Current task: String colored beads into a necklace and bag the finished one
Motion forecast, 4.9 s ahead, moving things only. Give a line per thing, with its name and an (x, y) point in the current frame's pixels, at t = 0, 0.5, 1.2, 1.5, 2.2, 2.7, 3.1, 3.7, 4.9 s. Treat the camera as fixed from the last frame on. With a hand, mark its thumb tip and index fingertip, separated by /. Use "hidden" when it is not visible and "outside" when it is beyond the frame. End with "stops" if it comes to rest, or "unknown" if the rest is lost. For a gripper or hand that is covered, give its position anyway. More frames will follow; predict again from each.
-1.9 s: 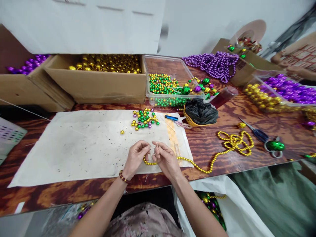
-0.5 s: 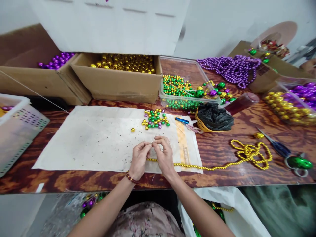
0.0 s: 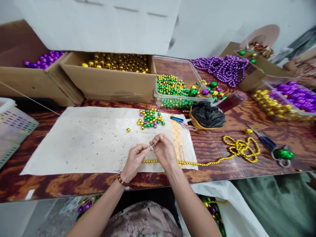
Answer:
long gold bead strand: (225, 159) (227, 161) (238, 165) (225, 165) (176, 186) (160, 186) (171, 178) (184, 176) (183, 176)
left hand: (151, 148)/(151, 152) (145, 149)/(145, 153) (138, 157)/(132, 164) (124, 160)/(114, 169) (22, 189)/(13, 198) (32, 193)/(25, 203) (28, 195)/(23, 204) stops
right hand: (159, 135)/(162, 139) (158, 136)/(157, 138) (136, 158)/(134, 154) (169, 167)/(166, 161) (143, 183)/(140, 179) (135, 188)/(137, 184) (136, 186)/(137, 185) (127, 187)/(127, 187) (128, 186)/(127, 187)

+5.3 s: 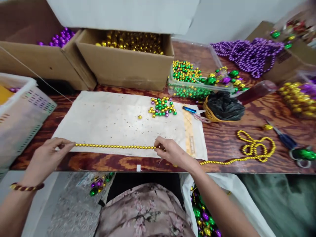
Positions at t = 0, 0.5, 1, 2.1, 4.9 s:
long gold bead strand: (230, 162) (239, 161) (245, 160) (247, 160) hidden
short gold bead strand: hidden (123, 141) (124, 140) (124, 140) (71, 113)
left hand: (75, 143)/(74, 146) (172, 140)/(174, 138) (165, 135)/(162, 140) (168, 140)/(169, 142) (114, 128)/(116, 132)
right hand: (158, 151)/(156, 151) (171, 141)/(172, 139) (177, 137)/(174, 142) (170, 141)/(166, 132) unknown

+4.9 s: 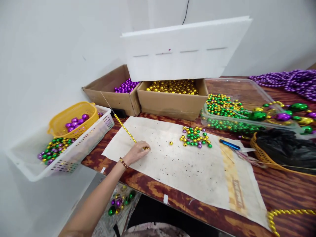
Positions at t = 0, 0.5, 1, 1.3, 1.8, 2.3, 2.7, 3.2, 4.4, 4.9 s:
short gold bead strand: (128, 132) (128, 134) (121, 138) (122, 141) stops
small pink thread snips: (249, 159) (249, 159) (249, 159) (249, 159) (249, 159) (247, 155) (245, 153) (243, 149) (206, 160) (164, 163)
left hand: (150, 149)/(150, 152) (144, 154)/(144, 155) (142, 143)/(140, 142) (248, 170)/(239, 152) (213, 168)/(206, 170) (186, 158)/(178, 160) (180, 155)/(175, 157) unknown

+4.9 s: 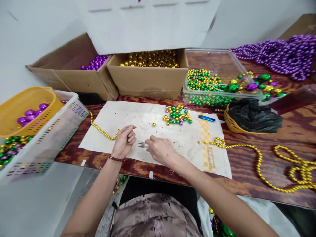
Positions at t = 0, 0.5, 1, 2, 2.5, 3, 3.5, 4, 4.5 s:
small pink thread snips: (145, 145) (159, 137) (211, 126) (204, 124) stops
black smartphone: (90, 98) (90, 98) (90, 98) (90, 98) (90, 98) (92, 99) (111, 111) (101, 124) (112, 134)
left hand: (135, 127)/(135, 128) (123, 130)/(121, 134) (97, 162)/(92, 173) (77, 165)/(77, 162) (89, 152)/(89, 149) (88, 152)/(89, 149) (87, 149)/(87, 147) (97, 129)/(116, 122) (106, 137)/(120, 134)
right hand: (148, 148)/(147, 146) (161, 140)/(160, 138) (212, 125)/(210, 126) (136, 123)/(141, 129) (99, 101)/(100, 98) (103, 102)/(103, 104) (123, 114)/(126, 119) (111, 132)/(113, 140) (116, 151)/(114, 140)

